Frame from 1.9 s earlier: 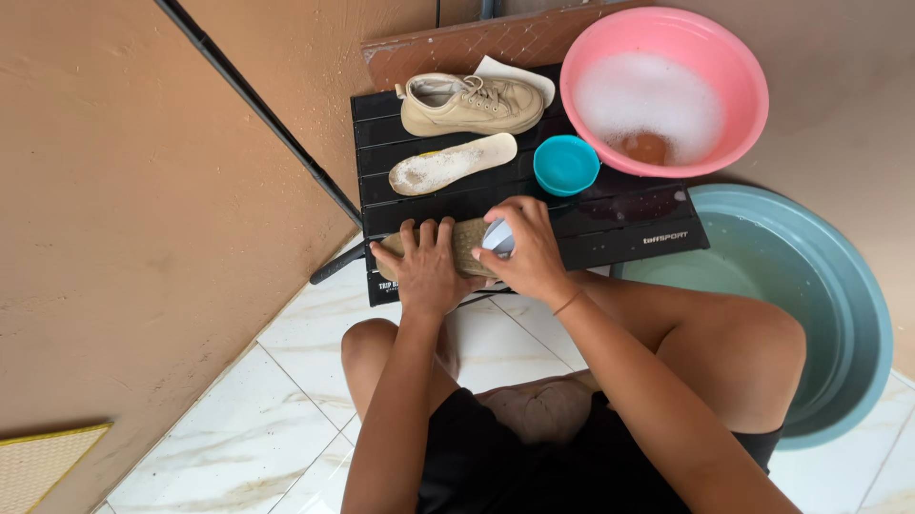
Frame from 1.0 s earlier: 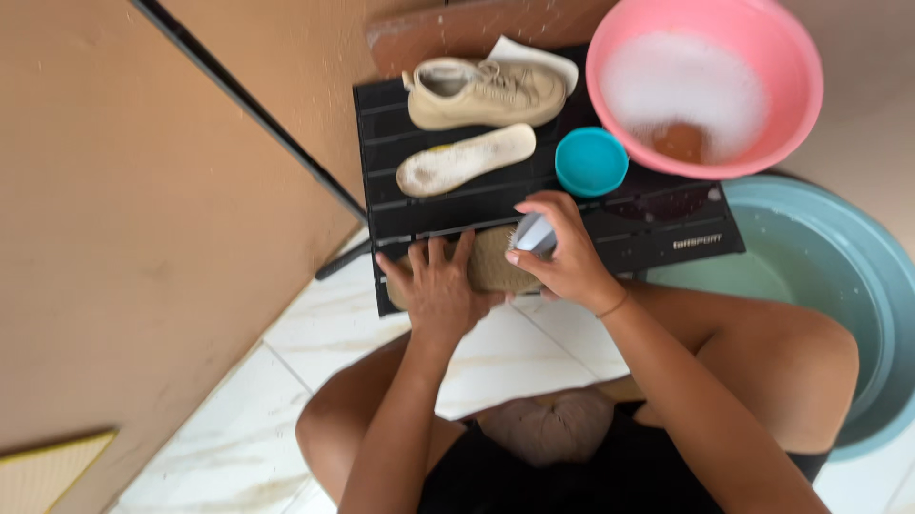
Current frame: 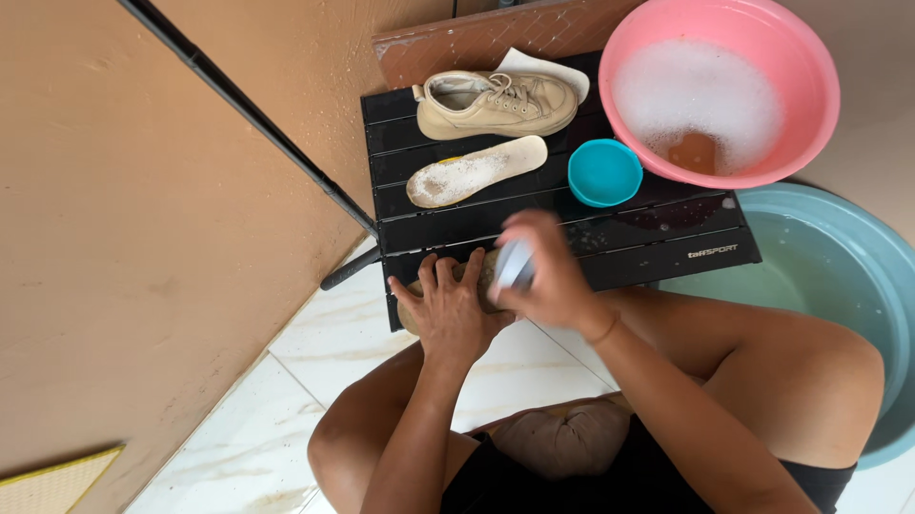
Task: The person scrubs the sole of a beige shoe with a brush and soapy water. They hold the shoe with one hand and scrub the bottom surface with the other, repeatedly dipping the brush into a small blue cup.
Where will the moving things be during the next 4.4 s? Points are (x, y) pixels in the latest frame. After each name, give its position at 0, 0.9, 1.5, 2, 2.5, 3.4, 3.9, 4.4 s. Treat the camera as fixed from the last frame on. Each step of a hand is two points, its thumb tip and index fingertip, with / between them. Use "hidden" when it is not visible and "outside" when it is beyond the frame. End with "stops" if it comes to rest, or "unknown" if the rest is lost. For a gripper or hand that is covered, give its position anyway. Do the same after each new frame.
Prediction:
pale blue scrub brush: (512, 267) (520, 278) (496, 264) (492, 279) (491, 269) (505, 263) (518, 262) (534, 253)
left hand: (507, 316)/(479, 253) (503, 306)/(468, 252) (504, 306)/(469, 252) (483, 308)/(469, 253) (490, 299)/(469, 252) (505, 306)/(468, 250) stops
right hand: (488, 293)/(503, 240) (492, 308)/(504, 271) (477, 289)/(485, 254) (483, 311)/(482, 277) (480, 300)/(474, 254) (486, 290)/(487, 248) (494, 290)/(500, 247) (507, 276)/(521, 238)

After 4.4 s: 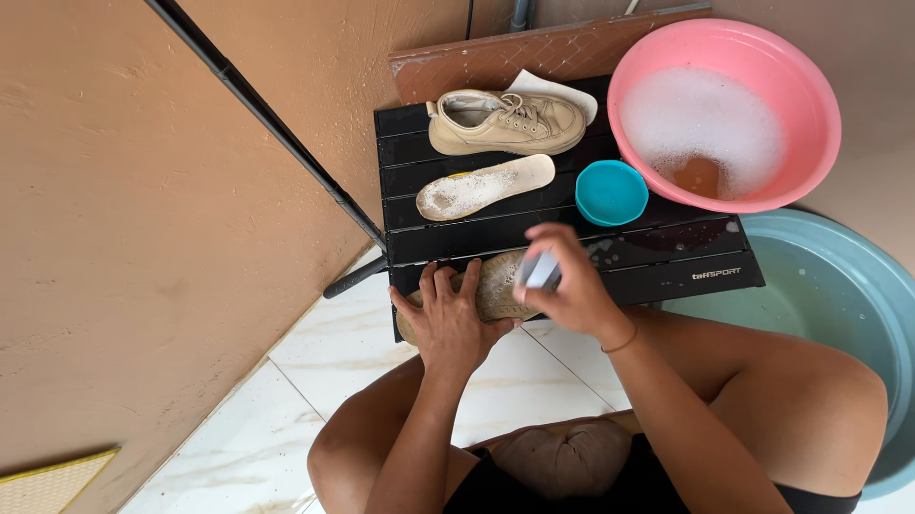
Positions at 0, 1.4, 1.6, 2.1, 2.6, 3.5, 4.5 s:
pale blue scrub brush: (540, 270) (554, 286) (560, 285) (582, 268) (586, 269) (568, 281) (550, 290)
left hand: (513, 325)/(476, 264) (515, 324)/(476, 264) (514, 325)/(476, 263) (514, 324)/(476, 262) (513, 323)/(476, 261) (511, 325)/(477, 262) (493, 330)/(466, 268)
right hand: (513, 291)/(527, 255) (530, 310)/(546, 274) (533, 303)/(551, 267) (556, 275)/(583, 255) (558, 271)/(584, 251) (542, 290)/(565, 263) (522, 307)/(543, 270)

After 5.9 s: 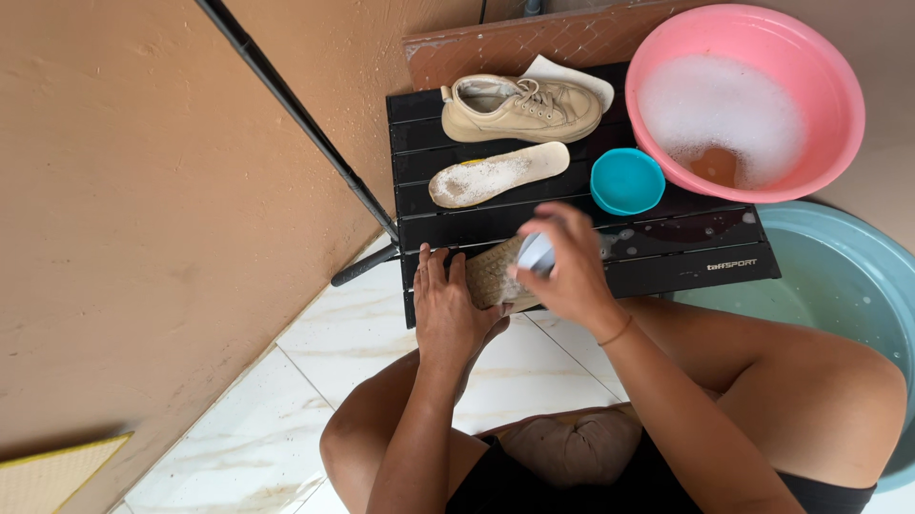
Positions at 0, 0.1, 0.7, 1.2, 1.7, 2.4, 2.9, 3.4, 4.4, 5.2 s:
pale blue scrub brush: (535, 253) (514, 272) (508, 287) (501, 271) (509, 243) (497, 270) (493, 290) (502, 259) (513, 249) (503, 288)
right hand: (508, 271)/(523, 231) (489, 299)/(497, 254) (495, 323)/(481, 276) (491, 302)/(474, 249) (492, 266)/(494, 222) (487, 303)/(476, 259) (484, 324)/(469, 281) (484, 289)/(484, 245) (502, 282)/(501, 232) (495, 323)/(482, 280)

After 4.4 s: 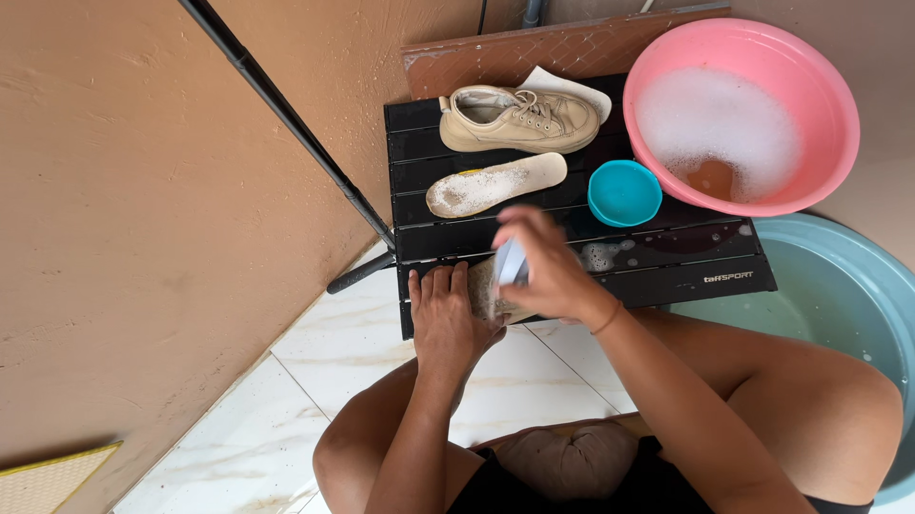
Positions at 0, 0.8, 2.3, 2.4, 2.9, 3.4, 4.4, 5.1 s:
pale blue scrub brush: (510, 261) (500, 300) (573, 252) (557, 281) (584, 264) (602, 262) (571, 291) (543, 286)
right hand: (499, 294)/(498, 244) (492, 336)/(479, 292) (548, 264)/(570, 233) (529, 308)/(543, 265) (556, 283)/(578, 249) (568, 271)/(600, 248) (541, 305)/(566, 279) (514, 302)/(534, 271)

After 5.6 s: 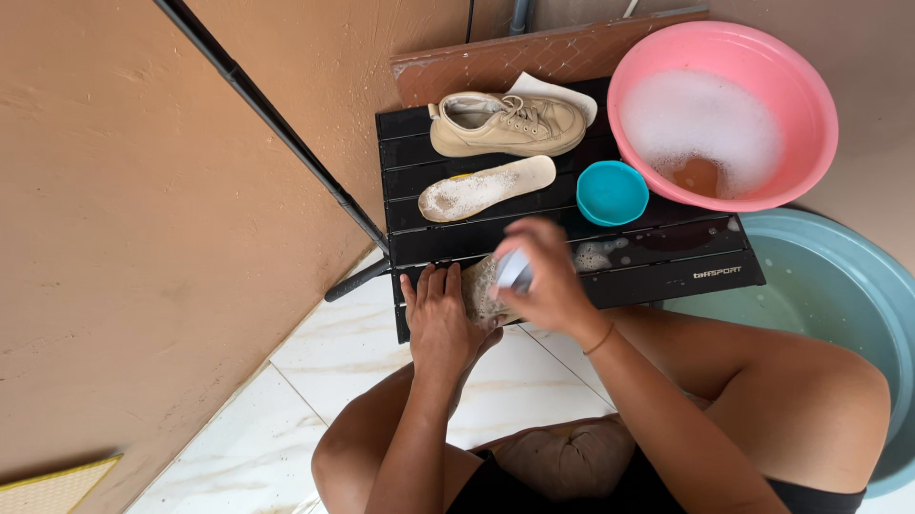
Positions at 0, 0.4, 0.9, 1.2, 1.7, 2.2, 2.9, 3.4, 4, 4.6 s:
pale blue scrub brush: (512, 270) (496, 249) (491, 267) (502, 250) (499, 281) (490, 291) (496, 273) (503, 262) (493, 309) (507, 281)
left hand: (498, 326)/(457, 268) (498, 326)/(455, 269) (498, 325)/(455, 270) (499, 327)/(459, 270) (483, 313)/(474, 251) (482, 319)/(477, 261) (518, 328)/(476, 258) (520, 327)/(475, 257) (505, 326)/(474, 260) (517, 330)/(477, 256)
right hand: (498, 291)/(498, 255) (477, 273)/(482, 234) (473, 294)/(470, 254) (488, 278)/(483, 232) (488, 316)/(475, 262) (482, 330)/(463, 276) (481, 300)/(479, 250) (488, 284)/(490, 245) (485, 343)/(476, 303) (489, 303)/(490, 268)

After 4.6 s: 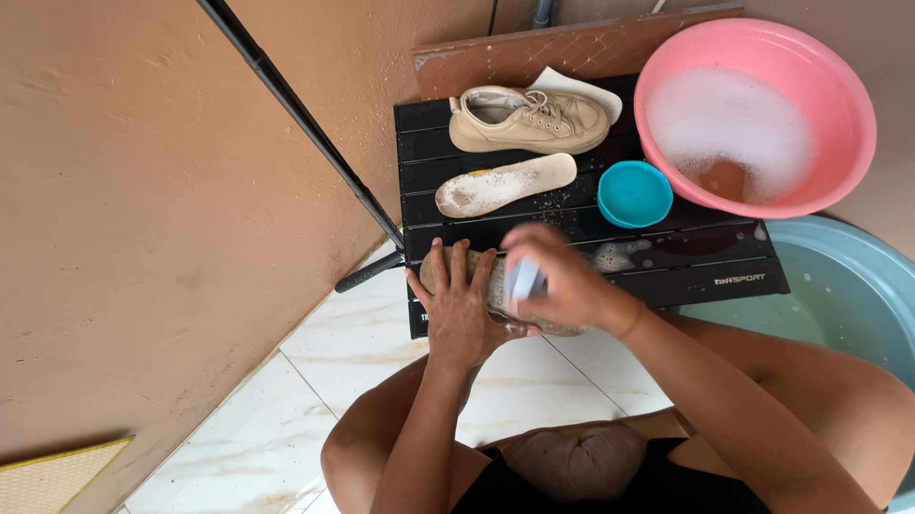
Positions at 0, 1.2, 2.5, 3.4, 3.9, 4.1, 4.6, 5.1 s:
pale blue scrub brush: (525, 281) (545, 249) (523, 297) (524, 313) (521, 303) (551, 257) (544, 269) (532, 299)
right hand: (505, 303)/(508, 268) (525, 271)/(536, 233) (505, 326)/(503, 283) (509, 347)/(502, 306) (499, 335)/(498, 293) (530, 275)/(542, 241) (528, 290)/(531, 253) (513, 326)/(512, 285)

